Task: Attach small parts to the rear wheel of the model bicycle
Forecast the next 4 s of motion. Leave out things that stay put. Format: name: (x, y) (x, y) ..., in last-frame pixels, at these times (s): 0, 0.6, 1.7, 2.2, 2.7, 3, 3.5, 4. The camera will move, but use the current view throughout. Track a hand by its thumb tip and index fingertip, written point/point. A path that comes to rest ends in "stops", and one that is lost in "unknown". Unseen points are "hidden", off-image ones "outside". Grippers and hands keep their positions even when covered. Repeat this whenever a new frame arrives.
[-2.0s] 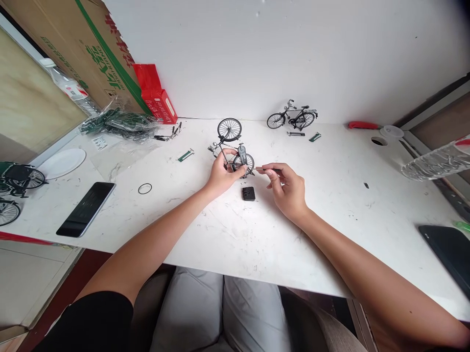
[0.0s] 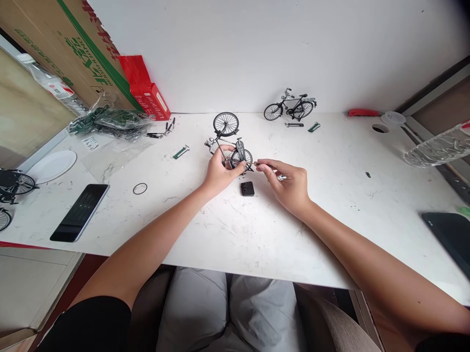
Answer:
partly assembled model bicycle: (229, 145) (229, 144) (235, 142) (234, 140) (234, 141) (236, 141) stops
right hand: (262, 167)/(256, 164) (259, 171)/(254, 166) (258, 170)/(264, 182) (259, 170)/(262, 172) (260, 168)/(266, 177) (257, 172)/(260, 175) (260, 158)/(260, 178) (258, 172)/(264, 183)

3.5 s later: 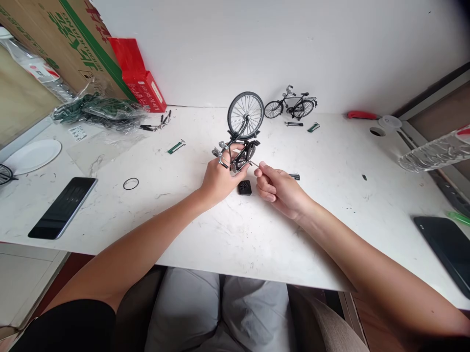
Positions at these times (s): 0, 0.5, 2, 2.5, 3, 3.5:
partly assembled model bicycle: (240, 139) (238, 138) (246, 136) (248, 138) (252, 141) (242, 142)
right hand: (260, 156)/(258, 176) (256, 171)/(261, 182) (259, 160)/(255, 172) (259, 170)/(258, 175) (259, 164)/(257, 175) (256, 170)/(255, 178)

